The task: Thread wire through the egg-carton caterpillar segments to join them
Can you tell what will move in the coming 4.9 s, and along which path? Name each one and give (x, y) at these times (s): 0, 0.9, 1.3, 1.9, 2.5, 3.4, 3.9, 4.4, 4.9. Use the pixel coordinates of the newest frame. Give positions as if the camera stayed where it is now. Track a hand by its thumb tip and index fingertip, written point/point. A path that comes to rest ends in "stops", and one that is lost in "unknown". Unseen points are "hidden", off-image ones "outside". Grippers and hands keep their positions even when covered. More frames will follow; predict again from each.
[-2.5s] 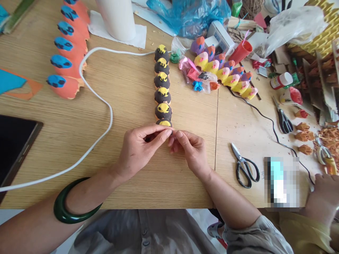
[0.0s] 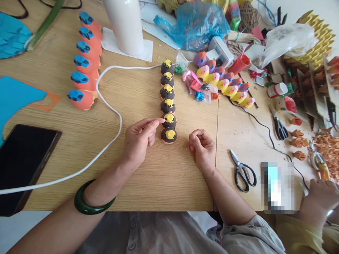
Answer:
thin black wire-like strand: hidden hidden hidden (181, 140) (192, 141) (190, 143) (191, 139) (193, 140) (191, 142)
left hand: (159, 122)/(163, 122) (163, 127)/(166, 126) (173, 135)/(175, 131) (179, 142)/(180, 143) (189, 140)/(190, 142) (185, 143)/(190, 142) (184, 137)/(187, 135) (184, 140)/(188, 136) (187, 144)/(192, 139)
right hand: (190, 133)/(191, 139) (185, 135)/(185, 138) (188, 131)/(184, 141) (187, 135)/(179, 146) (195, 138)/(188, 146) (193, 142)/(188, 144) (195, 139)/(192, 144) (198, 138)/(193, 145) (196, 140)/(190, 148)

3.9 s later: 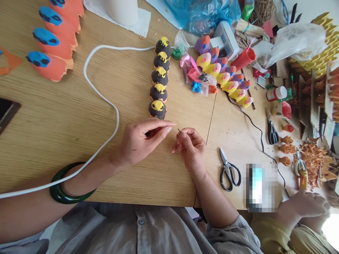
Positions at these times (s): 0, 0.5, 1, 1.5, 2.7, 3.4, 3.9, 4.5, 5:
left hand: (171, 127)/(176, 126) (171, 130)/(177, 127) (174, 136)/(180, 131) (172, 134)/(176, 134) (170, 135)/(178, 134) (171, 136)/(177, 135) (170, 134)/(174, 135) (173, 135)/(180, 133) (159, 105)/(155, 121)
right hand: (183, 131)/(180, 137) (187, 131)/(181, 138) (184, 132)/(177, 140) (188, 130)/(177, 136) (179, 134)/(176, 139) (178, 134)/(175, 140) (180, 134)/(179, 136) (178, 134)/(178, 136) (176, 134)/(176, 136)

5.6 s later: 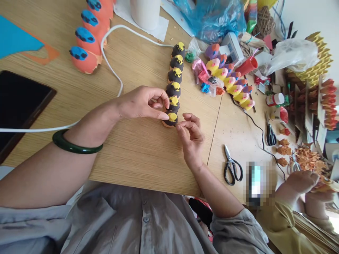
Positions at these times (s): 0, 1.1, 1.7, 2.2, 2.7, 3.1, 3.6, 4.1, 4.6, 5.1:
thin black wire-like strand: (177, 126) (170, 118) (171, 117) (173, 116) (176, 117) (177, 117) (186, 117) (173, 120) hidden hidden
black and yellow egg-carton strip: (175, 83) (173, 82) (173, 83) (173, 83) (173, 83) (176, 82) (179, 77) stops
left hand: (175, 118)/(166, 110) (167, 120)/(167, 110) (169, 120)/(170, 112) (169, 116)/(170, 112) (169, 118)/(170, 112) (170, 123)/(172, 112) (166, 66)/(178, 84) (172, 74)/(197, 92) (176, 105)/(203, 98) (175, 100)/(204, 97)
right hand: (176, 125)/(177, 127) (171, 119)/(171, 120) (171, 118)/(173, 118) (175, 118)/(172, 118) (178, 118)/(177, 114) (181, 118)/(180, 114) (187, 120)/(186, 114) (171, 126)/(174, 119) (173, 124)/(177, 122) (176, 125)/(174, 123)

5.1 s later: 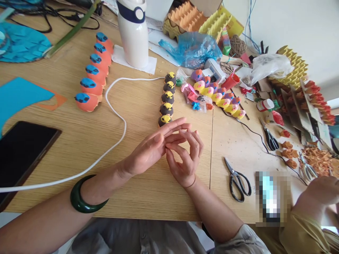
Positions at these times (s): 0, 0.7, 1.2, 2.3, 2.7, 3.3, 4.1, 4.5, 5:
left hand: (162, 131)/(190, 120) (179, 137)/(176, 146) (184, 145)/(181, 151) (182, 142)/(176, 154) (182, 144)/(179, 152) (182, 144)/(179, 152) (179, 139)/(180, 138) (180, 140)/(182, 142) (181, 144)/(182, 146)
right hand: (170, 146)/(168, 146) (180, 144)/(179, 136) (183, 146)/(179, 142) (181, 147)/(181, 146) (180, 148)/(179, 145) (179, 148)/(179, 146) (185, 143)/(183, 143) (185, 145)/(183, 142) (182, 146)/(179, 141)

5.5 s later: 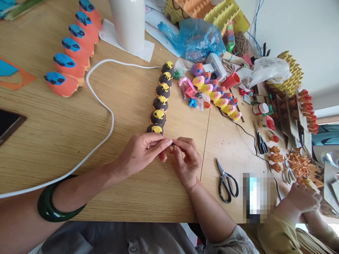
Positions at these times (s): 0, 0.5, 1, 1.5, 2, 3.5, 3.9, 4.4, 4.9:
thin black wire-like strand: (173, 143) (173, 144) (179, 144) (181, 139) (181, 140) (179, 141) (181, 143) (178, 143) (174, 142)
left hand: (174, 142)/(171, 151) (175, 142)/(169, 155) (173, 141)/(179, 137) (174, 147)/(177, 140) (171, 143)/(175, 135) (164, 131)/(169, 131) (157, 122)/(162, 122) (175, 145)/(177, 138) (170, 141)/(172, 142)
right hand: (174, 147)/(171, 142) (171, 148)/(170, 144) (187, 138)/(183, 144) (183, 138)/(183, 136) (185, 138)/(181, 145) (182, 139)/(179, 145) (184, 138)/(181, 148) (180, 140)/(176, 148) (179, 141)/(172, 147)

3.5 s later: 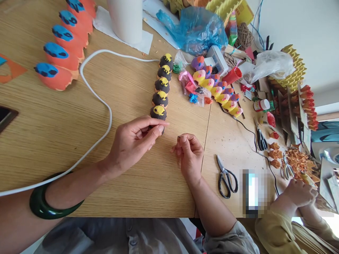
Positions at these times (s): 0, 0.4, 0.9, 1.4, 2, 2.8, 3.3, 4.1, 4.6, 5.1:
thin black wire-like strand: (180, 137) (181, 139) (178, 139) (174, 139) (174, 138) (174, 139) (173, 140) (174, 143) (175, 138) (173, 139)
left hand: (164, 127)/(169, 127) (156, 118)/(161, 118) (175, 141)/(177, 135) (170, 137)/(171, 138) (169, 134)/(172, 135) (169, 138)/(172, 140) (171, 139)/(169, 148) (172, 143)/(173, 145) (170, 140)/(176, 137) (170, 137)/(173, 139)
right hand: (182, 135)/(179, 141) (184, 135)/(181, 144) (180, 136)/(176, 145) (179, 138)/(172, 144) (179, 137)/(175, 142) (178, 138)/(174, 143) (172, 144)/(171, 141) (175, 139)/(173, 150) (175, 139)/(174, 146) (179, 138)/(174, 141)

